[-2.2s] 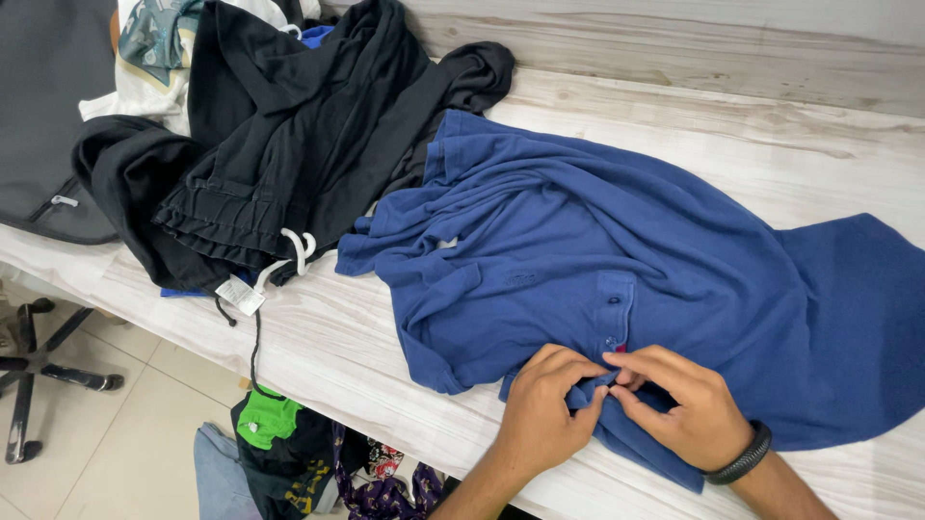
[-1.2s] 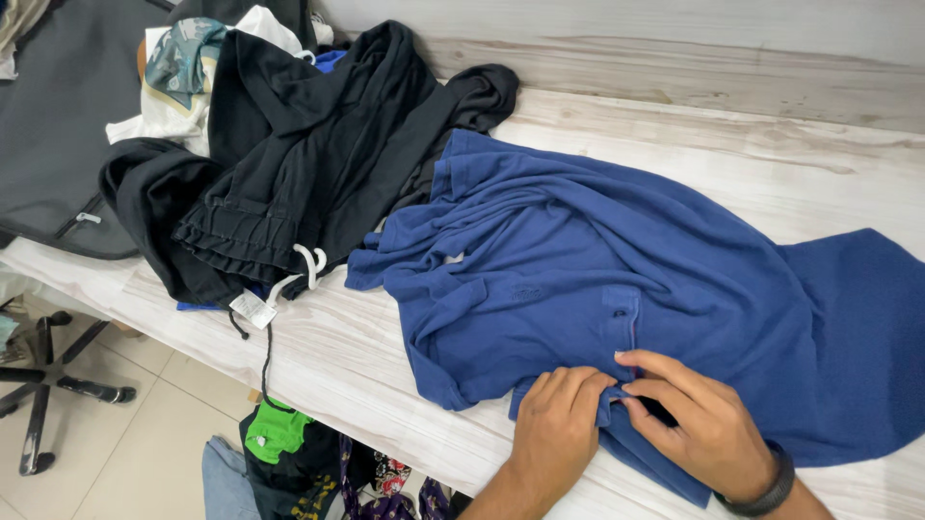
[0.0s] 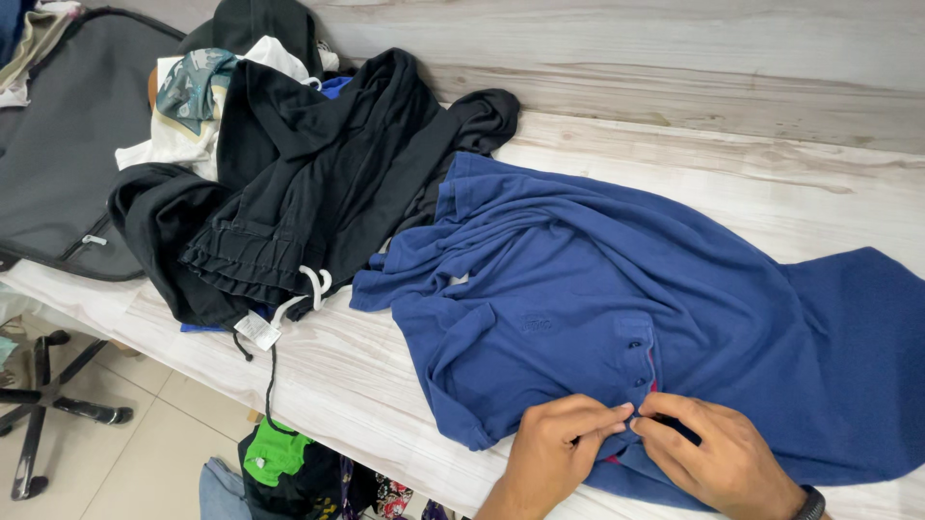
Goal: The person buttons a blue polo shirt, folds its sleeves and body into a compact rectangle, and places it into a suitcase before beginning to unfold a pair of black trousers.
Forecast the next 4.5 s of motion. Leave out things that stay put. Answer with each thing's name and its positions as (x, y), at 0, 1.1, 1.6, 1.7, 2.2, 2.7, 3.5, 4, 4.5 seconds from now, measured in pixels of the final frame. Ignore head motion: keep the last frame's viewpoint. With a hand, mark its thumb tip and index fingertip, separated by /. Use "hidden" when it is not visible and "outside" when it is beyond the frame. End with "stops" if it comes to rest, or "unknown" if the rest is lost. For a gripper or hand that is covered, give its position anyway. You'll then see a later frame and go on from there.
blue polo shirt: (633, 316) (633, 314) (629, 317) (628, 316) (628, 315) (612, 305) (623, 315) stops
left hand: (612, 423)/(629, 406) (618, 415)/(627, 406) (621, 429)/(632, 423) (619, 431)/(635, 424) (619, 427)/(633, 411) (617, 434)/(595, 397) (481, 407)/(466, 353) (434, 391)/(392, 344) (447, 346)/(414, 318)
right hand: (643, 435)/(642, 419) (641, 438)/(641, 421) (648, 446)/(652, 429) (646, 445)/(650, 428) (651, 446)/(651, 430) (648, 445)/(643, 387) (734, 450)/(749, 384) (789, 418)/(855, 373) (796, 407)/(846, 383)

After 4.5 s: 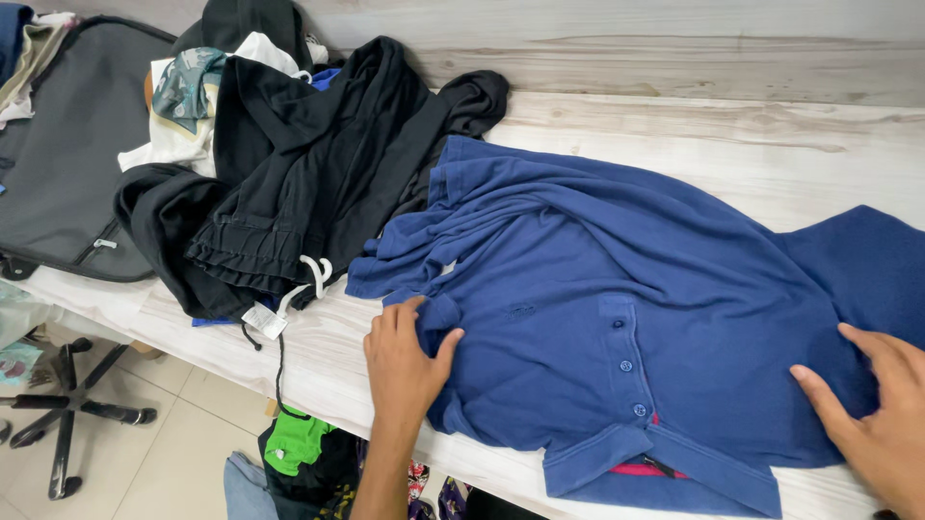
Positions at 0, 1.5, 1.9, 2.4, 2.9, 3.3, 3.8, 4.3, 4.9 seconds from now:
blue polo shirt: (622, 293) (600, 285) (571, 310) (601, 360) (609, 360) (620, 360) stops
left hand: (450, 332)/(416, 307) (416, 359)/(377, 309) (481, 343)/(446, 294) (495, 379)/(491, 361) (463, 372)/(435, 330) (501, 315)/(480, 261) (484, 319)/(451, 292) (506, 272)/(472, 226) (486, 232)/(475, 217)
right hand: (802, 375)/(852, 348) (765, 399)/(813, 338) (677, 341)/(662, 291) (721, 330)/(739, 313) (744, 315)/(784, 276) (709, 281)/(727, 225) (736, 270)/(774, 250) (719, 244)/(751, 198) (763, 231)/(759, 212)

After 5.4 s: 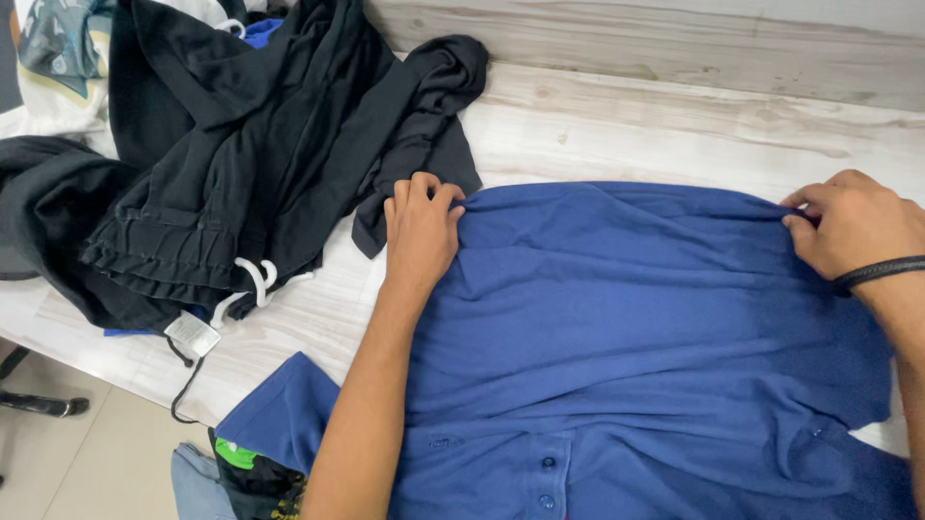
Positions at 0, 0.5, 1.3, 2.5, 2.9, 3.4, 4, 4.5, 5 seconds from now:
blue polo shirt: (629, 373) (607, 300) (608, 299) (615, 293) (615, 306) (616, 288) (596, 278) (587, 284) (601, 277)
left hand: (459, 210)/(459, 197) (501, 134)/(488, 83) (554, 213)/(532, 166) (304, 328)/(287, 332) (429, 334)/(434, 302) (399, 356)/(389, 303) (392, 353)/(382, 303) (443, 355)/(430, 303) (470, 470)/(456, 373)
right hand: (792, 220)/(792, 208) (740, 172)/(781, 93) (647, 240)/(670, 173) (636, 321)/(645, 245) (662, 302)/(660, 262) (871, 364)/outside (884, 316)/(924, 256) (688, 361)/(700, 296) (729, 505)/(701, 392)

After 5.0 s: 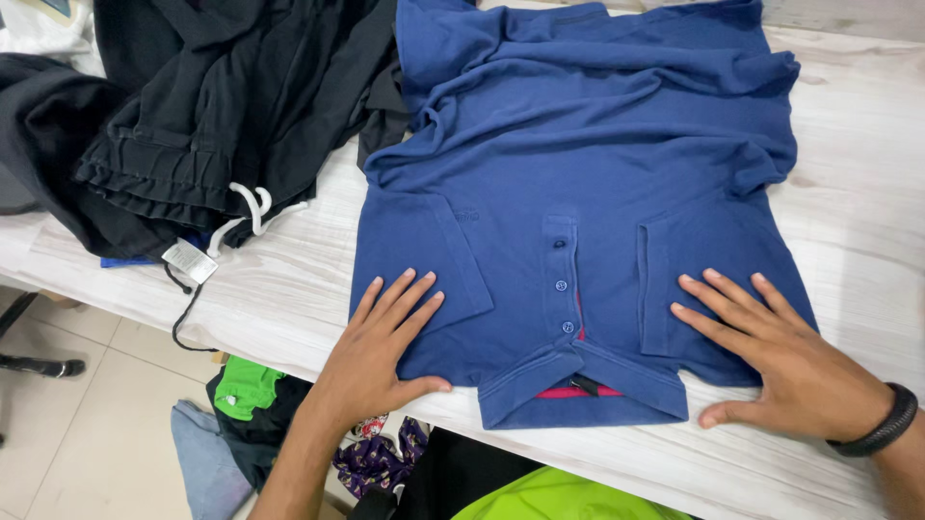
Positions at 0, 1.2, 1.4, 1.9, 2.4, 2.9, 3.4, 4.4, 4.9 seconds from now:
blue polo shirt: (578, 205) (623, 254) (622, 256) (629, 243) (627, 237) (624, 244) (616, 243) (606, 210) (618, 228)
left hand: (454, 386)/(441, 298) (461, 266)/(444, 239) (449, 252)/(446, 247) (479, 191)/(479, 179) (483, 160)/(478, 121) (481, 116)/(469, 75) (466, 88)/(466, 73) (496, 218)/(486, 154) (451, 368)/(462, 303)
right hand: (693, 414)/(670, 313) (767, 292)/(787, 248) (795, 273)/(802, 253) (725, 230)/(746, 200) (746, 188)/(754, 164) (739, 110)/(749, 72) (775, 92)/(774, 92) (730, 166)/(755, 108) (796, 370)/(787, 353)

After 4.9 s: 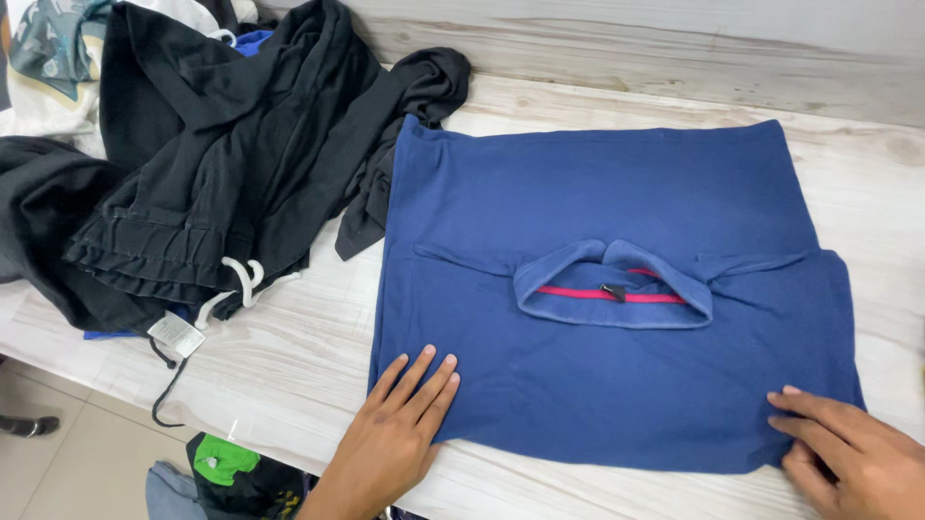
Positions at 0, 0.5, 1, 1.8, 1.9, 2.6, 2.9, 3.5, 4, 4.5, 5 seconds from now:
blue polo shirt: (610, 296) (620, 353) (623, 352) (644, 339) (658, 301) (632, 290) (644, 319) (633, 345) (631, 345) (633, 337) (636, 331)
left hand: (444, 446)/(455, 377) (526, 348)/(529, 320) outside/(498, 404) (406, 305)/(422, 284) (416, 261)/(421, 207) (492, 389)/(483, 313) (422, 354)/(458, 324) (553, 353)/(531, 268) (566, 333)/(537, 274) (508, 303)/(484, 245) (511, 321)/(464, 268)
right hand: (792, 441)/(782, 423) (719, 391)/(721, 344) outside/(716, 439) (899, 320)/(878, 276) (863, 267)/(881, 196) (725, 383)/(727, 296) (847, 355)/(832, 327) (712, 372)/(715, 284) (678, 348)/(688, 289) (731, 295)/(772, 245) (632, 316)/(693, 257)

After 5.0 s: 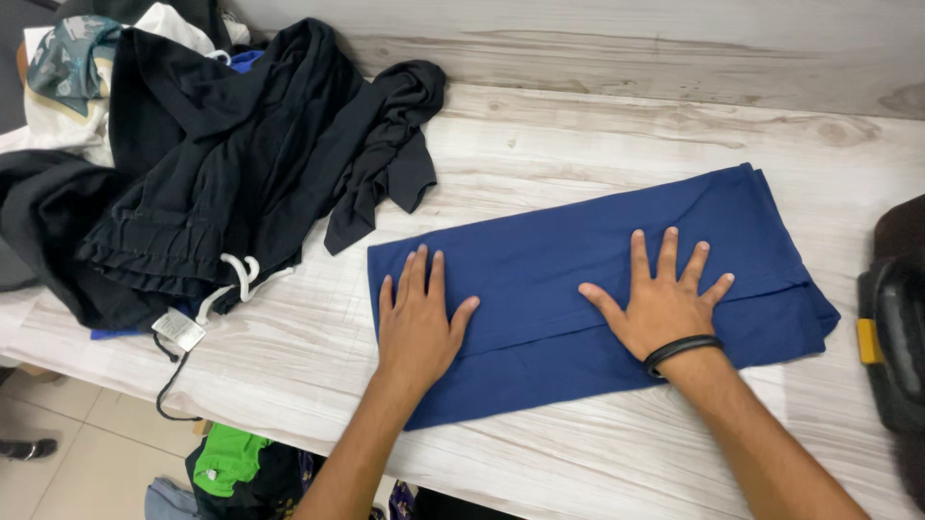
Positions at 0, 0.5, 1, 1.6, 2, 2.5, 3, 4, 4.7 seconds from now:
blue polo shirt: (590, 300) (620, 305) (637, 315) (640, 273) (640, 266) (630, 258) (628, 259) (614, 350) (608, 342)
left hand: (478, 296)/(435, 253) (522, 351)/(526, 316) (512, 392)/(562, 377) (565, 367)/(559, 354) (554, 331)/(561, 322) (508, 295)/(555, 265) (533, 331)/(554, 328) (529, 329)/(506, 281) (592, 332)/(569, 273)
right hand: (586, 289)/(639, 235) (562, 340)/(564, 278) (658, 480)/(616, 378) (701, 402)/(700, 374) (701, 333)/(703, 317) (708, 323)/(719, 268) (681, 367)/(678, 326) (681, 332)/(726, 271) (607, 389)/(623, 300)

